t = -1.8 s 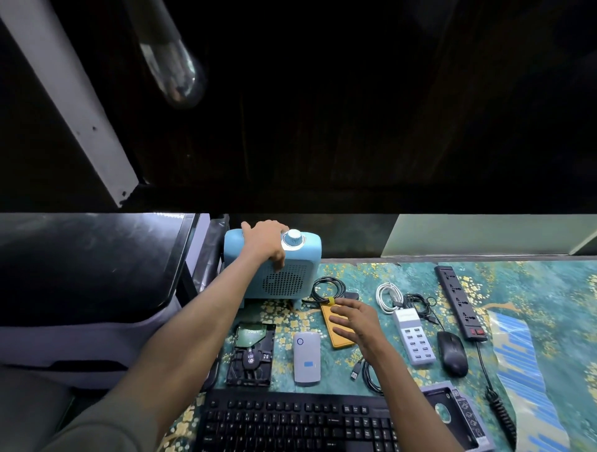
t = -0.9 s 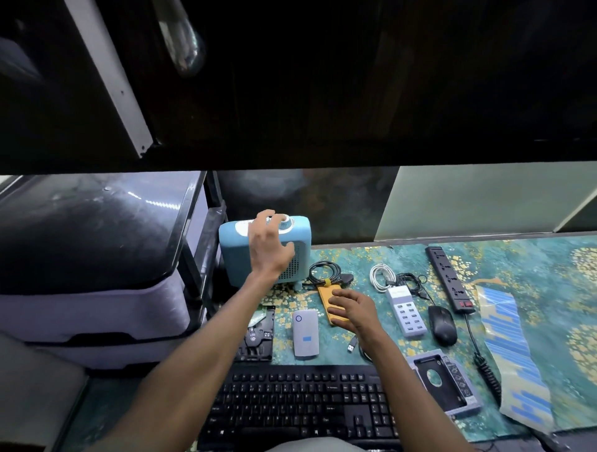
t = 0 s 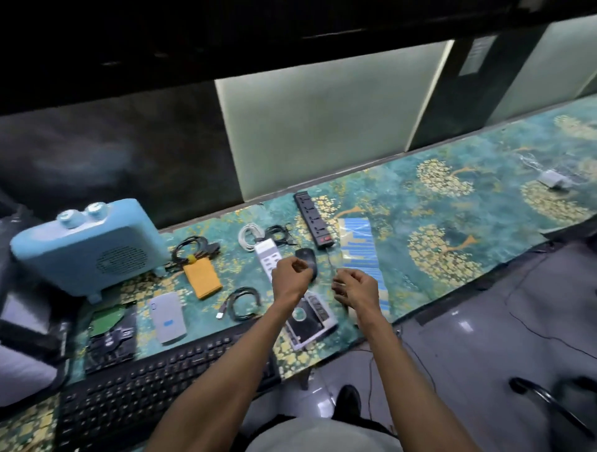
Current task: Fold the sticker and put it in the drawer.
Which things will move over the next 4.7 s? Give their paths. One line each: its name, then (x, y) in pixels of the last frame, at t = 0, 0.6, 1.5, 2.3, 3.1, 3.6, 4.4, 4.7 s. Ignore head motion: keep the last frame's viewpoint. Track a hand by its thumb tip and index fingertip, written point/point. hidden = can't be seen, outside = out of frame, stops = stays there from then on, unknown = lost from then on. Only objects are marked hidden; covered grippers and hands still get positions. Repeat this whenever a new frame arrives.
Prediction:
sheet of blue stickers: (361, 259) (361, 271) (360, 268) (357, 255) (357, 255) (355, 263) (353, 275) (352, 280)
left hand: (309, 273)/(309, 275) (354, 310)/(348, 302) (352, 299)/(352, 296) (346, 297)/(351, 286) (350, 282)/(349, 290) (350, 297)/(344, 282) (359, 286)/(343, 280) (347, 304)/(346, 287)
right hand: (338, 271)/(337, 275) (375, 299)/(384, 292) (377, 296)/(376, 288) (375, 306)/(368, 282) (380, 287)/(381, 299) (374, 298)/(376, 291) (371, 294)/(375, 305) (372, 296)/(382, 295)

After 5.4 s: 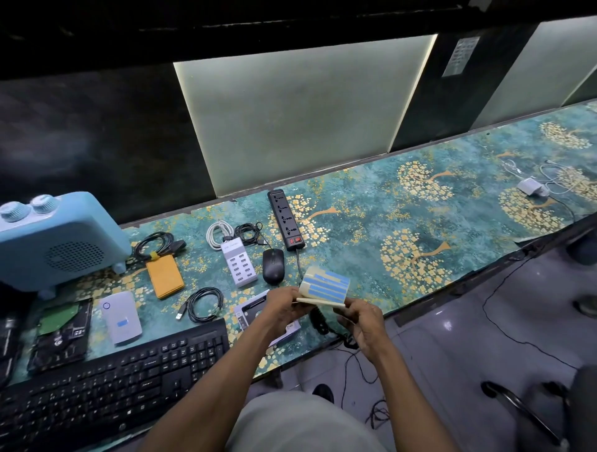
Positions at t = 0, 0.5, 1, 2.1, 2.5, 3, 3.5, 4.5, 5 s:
sheet of blue stickers: (324, 287) (320, 293) (318, 283) (306, 307) (299, 329) (229, 386) outside outside outside
left hand: (303, 303)/(308, 297) (307, 285)/(302, 296) (298, 292)/(302, 287) (282, 324)/(290, 315) (291, 335)/(283, 342) (210, 419)/(214, 384) outside outside outside
right hand: (345, 316)/(337, 306) (329, 302)/(330, 301) (339, 302)/(335, 297) (309, 333)/(313, 325) (309, 326)/(318, 337) (241, 387)/(235, 381) outside outside outside

